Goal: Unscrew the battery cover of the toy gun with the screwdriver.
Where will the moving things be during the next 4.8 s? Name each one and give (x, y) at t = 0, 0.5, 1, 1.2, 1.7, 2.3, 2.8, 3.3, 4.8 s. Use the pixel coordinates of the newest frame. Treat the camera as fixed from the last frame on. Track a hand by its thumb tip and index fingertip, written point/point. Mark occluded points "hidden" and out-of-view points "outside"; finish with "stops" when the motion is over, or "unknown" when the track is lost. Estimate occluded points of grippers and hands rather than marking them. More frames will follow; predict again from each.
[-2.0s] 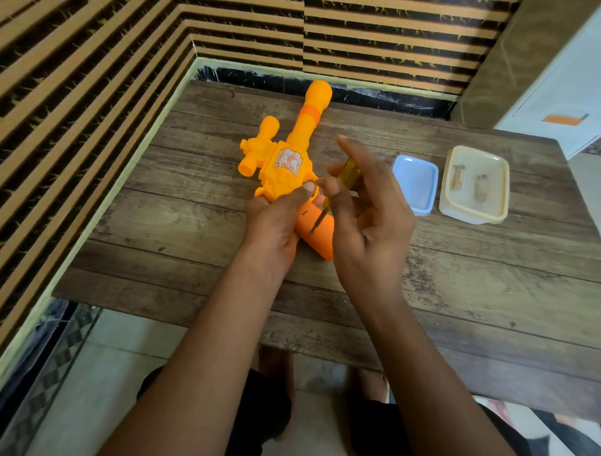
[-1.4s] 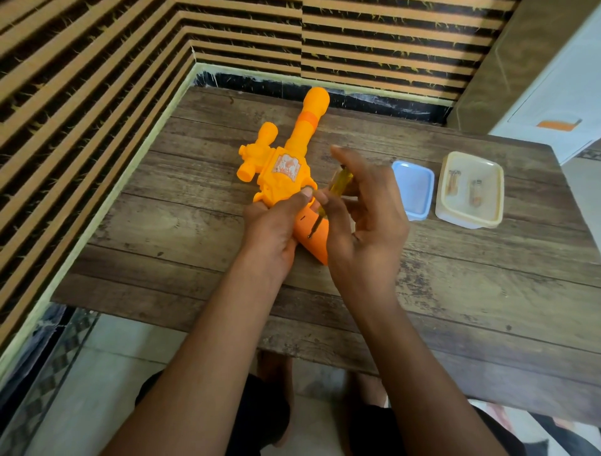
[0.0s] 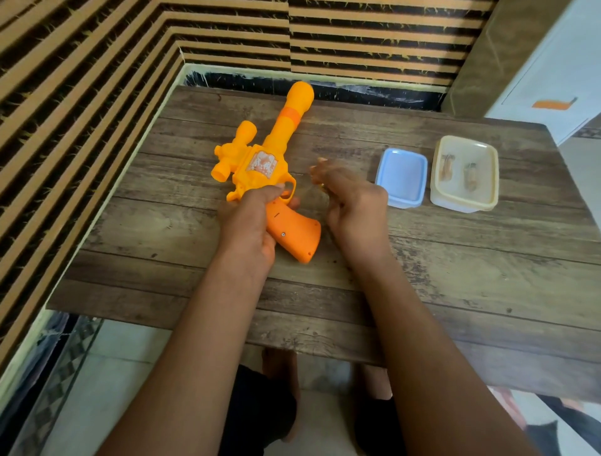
orange and yellow toy gun: (262, 175) (258, 174) (257, 168) (255, 161) (258, 153) (275, 147) (312, 158) (303, 154) (314, 158)
yellow screwdriver: (321, 162) (319, 174) (323, 182) stops
orange battery cover: (288, 228) (288, 229) (283, 219) (281, 212) (295, 206) hidden hidden hidden hidden
left hand: (284, 188)/(272, 180) (283, 190)/(269, 182) (267, 184)/(265, 175) (268, 178)/(269, 167) (271, 164)/(276, 152) (291, 154)/(293, 146) (344, 185)/(309, 144) (338, 177)/(310, 148) (345, 182)/(320, 159)
right hand: (342, 197)/(319, 171) (326, 215)/(309, 211) (335, 206)/(317, 189) (308, 205)/(307, 207) (298, 238)/(306, 203) (309, 221)/(303, 209) (310, 244)/(294, 232) (311, 237)/(283, 224) (306, 251)/(297, 233)

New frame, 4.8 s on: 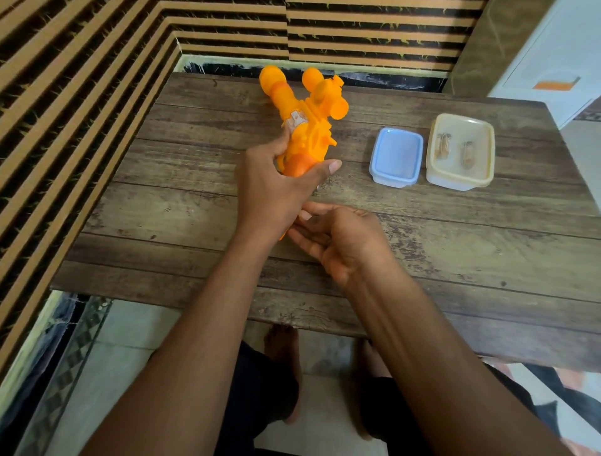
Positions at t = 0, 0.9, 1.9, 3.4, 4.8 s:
left hand: (339, 158)/(314, 136) (342, 164)/(297, 127) (337, 157)/(305, 135) (343, 160)/(301, 128) (342, 156)/(290, 107)

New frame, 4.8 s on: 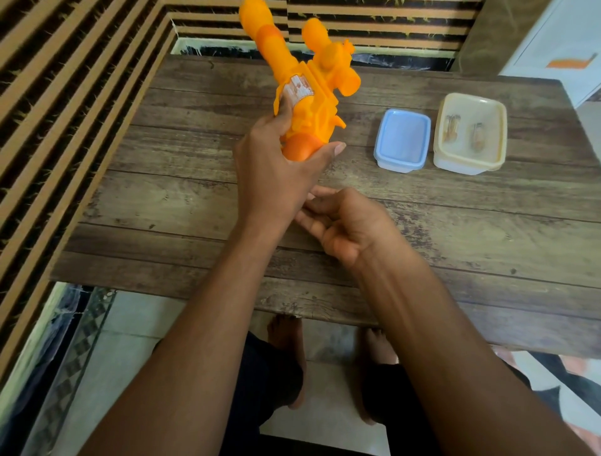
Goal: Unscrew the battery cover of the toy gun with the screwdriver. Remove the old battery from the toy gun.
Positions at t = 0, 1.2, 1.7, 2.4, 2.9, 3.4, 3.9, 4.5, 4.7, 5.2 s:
orange and yellow toy gun: (310, 105) (295, 102) (269, 95) (247, 123) (248, 142) (254, 135) (252, 132) (247, 130) (250, 130) (255, 133)
orange battery cover: hidden hidden hidden (286, 185) (285, 196) (283, 179) (281, 178) (279, 189) (314, 187) (384, 201)
white AA battery: hidden hidden hidden hidden hidden hidden hidden hidden (296, 174) (309, 181)
white AA battery: hidden hidden hidden hidden hidden hidden hidden hidden (295, 180) (307, 188)
left hand: (345, 138)/(291, 87) (329, 122)/(292, 100) (297, 104)/(298, 108) (254, 135)/(270, 130) (264, 152)/(268, 144) (284, 153)/(276, 151) (285, 151)/(281, 156) (278, 145)/(273, 150) (283, 146)/(274, 148) (288, 147)/(267, 145)
right hand: (303, 211)/(291, 188) (297, 199)/(294, 189) (336, 214)/(354, 213) (330, 213)/(360, 214) (291, 201)/(295, 182) (304, 227)/(308, 191) (303, 204)/(308, 192) (304, 211)/(303, 206) (320, 191)/(324, 190) (377, 205)/(377, 185)

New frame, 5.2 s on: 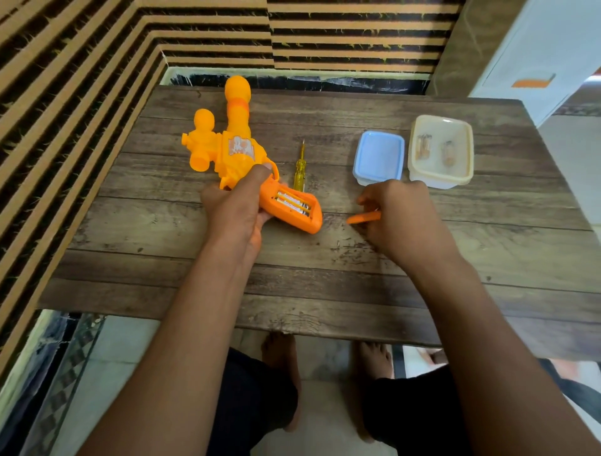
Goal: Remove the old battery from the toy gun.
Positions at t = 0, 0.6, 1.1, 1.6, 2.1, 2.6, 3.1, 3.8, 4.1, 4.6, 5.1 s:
orange and yellow toy gun: (240, 157) (240, 157) (239, 158) (226, 156) stops
yellow screwdriver: (300, 170) (300, 170) (300, 170) (295, 165) (304, 174) (303, 185) (285, 179) (274, 175) (260, 155) (235, 134) (233, 128)
orange battery cover: (364, 217) (358, 233) (338, 230) stops
white AA battery: (294, 200) (293, 201) (290, 204) (272, 207) (270, 207) (277, 207) (277, 208) (275, 204) (272, 204) (275, 203) (280, 202)
white AA battery: (292, 207) (292, 207) (289, 209) (270, 214) (268, 215) (274, 213) (274, 215) (272, 212) (271, 211) (272, 210) (277, 210)
left hand: (272, 170)/(253, 168) (273, 167)/(251, 167) (269, 172)/(251, 170) (254, 170)/(243, 165) (253, 172)/(242, 167) (257, 168)/(247, 167) (257, 170)/(248, 167) (255, 168)/(247, 163) (253, 170)/(246, 164) (252, 169)/(245, 166) (257, 172)/(249, 168)
right hand: (359, 220)/(359, 202) (358, 246)/(343, 219) (351, 216)/(345, 190) (297, 199)/(286, 190) (317, 187)/(313, 182) (327, 173)/(315, 172) (321, 173)/(307, 170) (302, 179)/(285, 163) (284, 161)/(265, 120) (239, 132)/(213, 103) (237, 125)/(210, 109)

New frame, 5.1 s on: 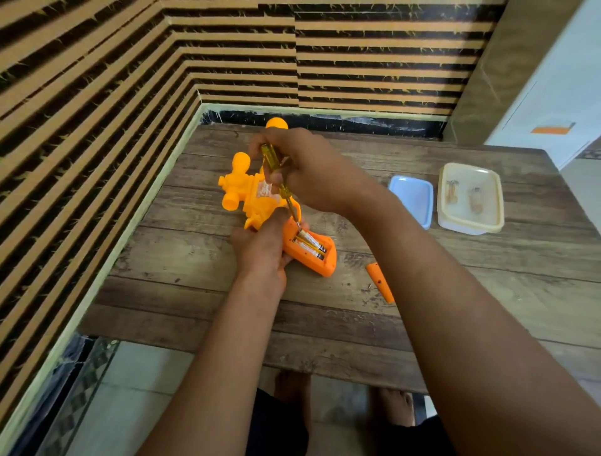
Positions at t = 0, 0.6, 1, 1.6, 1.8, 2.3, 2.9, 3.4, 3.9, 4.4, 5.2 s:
orange and yellow toy gun: (264, 198) (264, 197) (262, 198) (253, 198) (254, 197) (254, 197) (256, 197) (255, 197) (255, 197) (249, 198) (258, 198)
yellow screwdriver: (280, 177) (339, 173) (341, 230) (347, 189) (351, 195) (331, 191) (331, 202) (331, 204) (350, 212) (360, 208) (316, 207)
white AA battery: (312, 241) (325, 243) (322, 240) (324, 213) stops
white AA battery: (308, 248) (305, 246) (302, 246) (297, 245) (296, 245) (297, 244) (298, 244) (299, 244) (298, 243) (294, 239) (309, 246)
left hand: (291, 212)/(283, 207) (291, 206)/(280, 206) (288, 207)/(280, 206) (282, 208)/(273, 205) (282, 207)/(272, 205) (283, 205)/(273, 203) (284, 205)/(271, 205) (284, 206)/(274, 204) (283, 208)/(275, 205) (279, 205)/(267, 202) (285, 208)/(276, 206)
right hand: (281, 172)/(257, 157) (351, 186)/(316, 172) (322, 236)/(331, 235) (333, 206)/(330, 208) (338, 213)/(338, 207) (339, 198)/(326, 172) (339, 199)/(332, 171) (342, 201)/(331, 173) (345, 219)/(352, 199) (359, 209)/(372, 188) (313, 218)/(313, 201)

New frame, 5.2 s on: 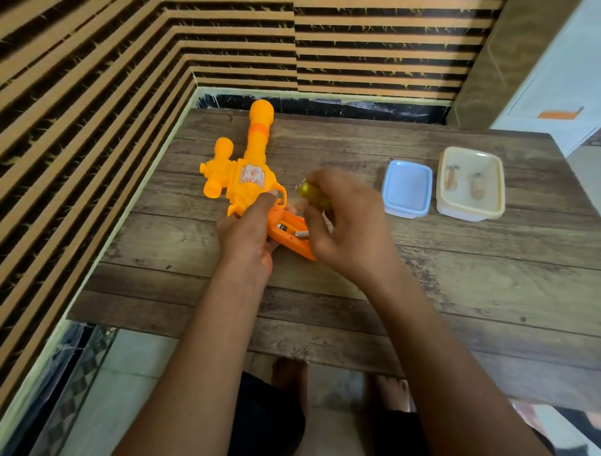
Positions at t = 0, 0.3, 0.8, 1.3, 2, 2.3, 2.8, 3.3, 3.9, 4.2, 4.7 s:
orange and yellow toy gun: (251, 184) (250, 183) (252, 176) (252, 167) (237, 163) (239, 163) (251, 160) (243, 147) (241, 151) (292, 154) (297, 159)
yellow screwdriver: (310, 193) (311, 221) (325, 206) (321, 185) (288, 171) (284, 172) (295, 159) (295, 159) (295, 159) hidden hidden
white AA battery: (302, 234) (303, 232) (317, 213) (319, 214) (319, 214) (319, 214) (319, 214) hidden hidden hidden hidden
left hand: (279, 194)/(270, 192) (278, 195)/(269, 192) (273, 189)/(273, 196) (273, 178)/(269, 205) (257, 175)/(258, 197) (260, 175)/(260, 198) (276, 177)/(281, 196) (273, 164)/(275, 179) (287, 160)/(248, 143) (328, 172)/(258, 115) (330, 184)/(279, 112)
right hand: (307, 205)/(307, 186) (313, 227)/(316, 228) (329, 213)/(329, 206) (341, 202)/(328, 189) (300, 171)/(284, 160) (294, 177)/(280, 163) (343, 174)/(327, 174) (323, 185)/(320, 224) (316, 183)/(324, 228) (305, 214)/(286, 228) (298, 232)/(281, 222)

